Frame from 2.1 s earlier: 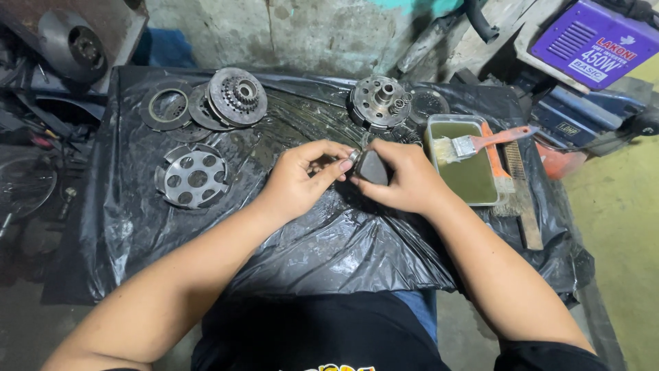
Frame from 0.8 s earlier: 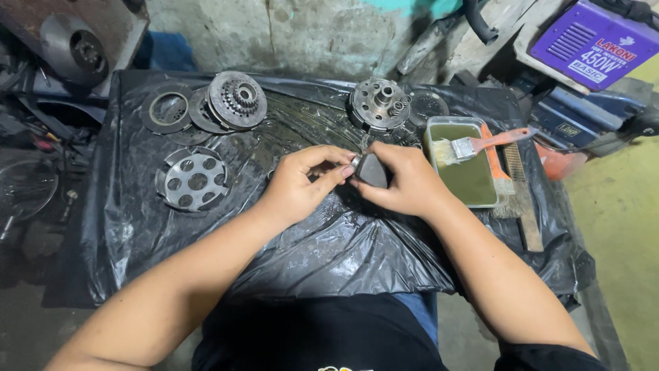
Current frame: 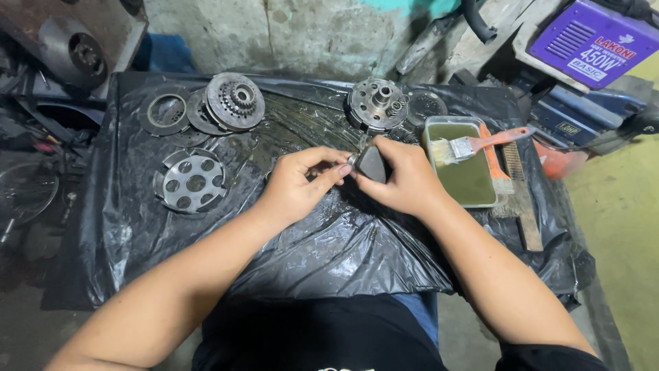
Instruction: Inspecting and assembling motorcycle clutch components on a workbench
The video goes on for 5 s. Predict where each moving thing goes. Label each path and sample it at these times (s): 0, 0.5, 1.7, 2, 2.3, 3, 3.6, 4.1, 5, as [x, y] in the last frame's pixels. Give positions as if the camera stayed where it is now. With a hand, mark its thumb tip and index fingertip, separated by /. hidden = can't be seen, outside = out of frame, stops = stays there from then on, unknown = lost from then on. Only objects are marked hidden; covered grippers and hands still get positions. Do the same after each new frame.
dark gray abrasive block: [370, 164] [371, 164] [368, 164] [360, 170] [360, 175] [362, 178] [362, 175] [359, 160] [360, 155]
small shiny metal ring: [352, 160] [353, 161] [352, 160] [345, 155] [345, 156] [347, 157] [347, 158] [339, 150] [341, 153]
left hand: [348, 169]/[350, 164] [348, 170]/[349, 164] [347, 167]/[347, 164] [342, 161]/[342, 157] [340, 162]/[340, 157] [342, 162]/[342, 159] [342, 162]/[343, 159] [337, 155]/[332, 133] [339, 157]/[337, 138]
right hand: [355, 178]/[368, 157] [357, 179]/[369, 156] [357, 182]/[366, 151] [355, 189]/[358, 154] [354, 192]/[355, 161] [353, 195]/[357, 168] [354, 191]/[358, 163] [348, 178]/[348, 137] [356, 165]/[355, 133]

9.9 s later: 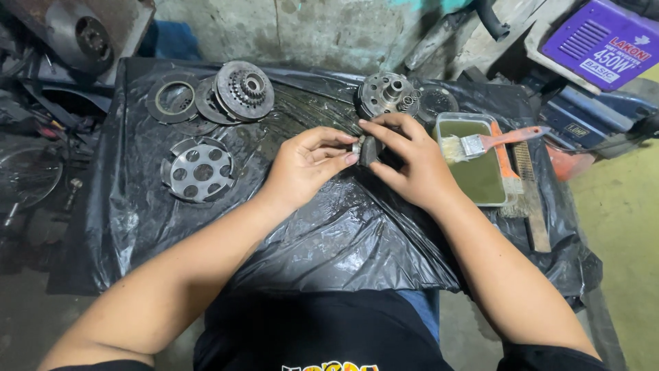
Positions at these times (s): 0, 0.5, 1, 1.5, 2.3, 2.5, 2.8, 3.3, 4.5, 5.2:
small shiny metal ring: [356, 148] [355, 147] [355, 145] [352, 143] [348, 139] [348, 139] [347, 138] [349, 140] stops
left hand: [355, 158]/[352, 136] [354, 155]/[351, 134] [355, 154]/[352, 130] [351, 150]/[350, 128] [348, 145]/[348, 126] [348, 145]/[347, 126] [348, 145]/[348, 126] [351, 146]/[351, 127] [354, 151]/[351, 131] [348, 148]/[350, 134]
right hand: [370, 164]/[362, 126] [366, 165]/[358, 131] [365, 165]/[360, 130] [365, 168]/[356, 127] [360, 170]/[356, 127] [360, 169]/[358, 125] [361, 170]/[358, 128] [365, 168]/[359, 136] [369, 160]/[374, 138] [362, 165]/[367, 131]

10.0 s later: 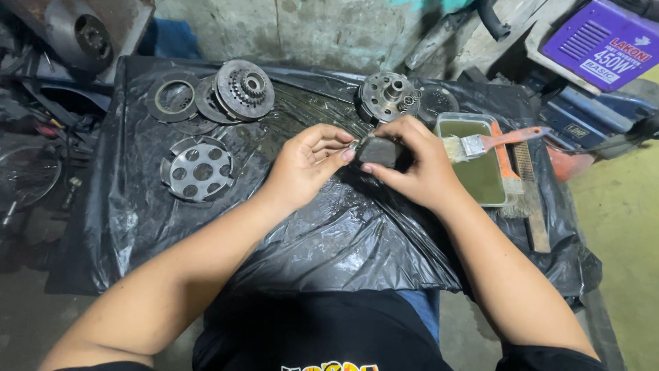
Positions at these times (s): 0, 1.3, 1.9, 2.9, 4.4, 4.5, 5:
left hand: [350, 151]/[350, 134] [356, 158]/[353, 135] [356, 158]/[353, 137] [358, 162]/[354, 142] [353, 156]/[353, 138] [352, 155]/[353, 137] [351, 150]/[352, 133]

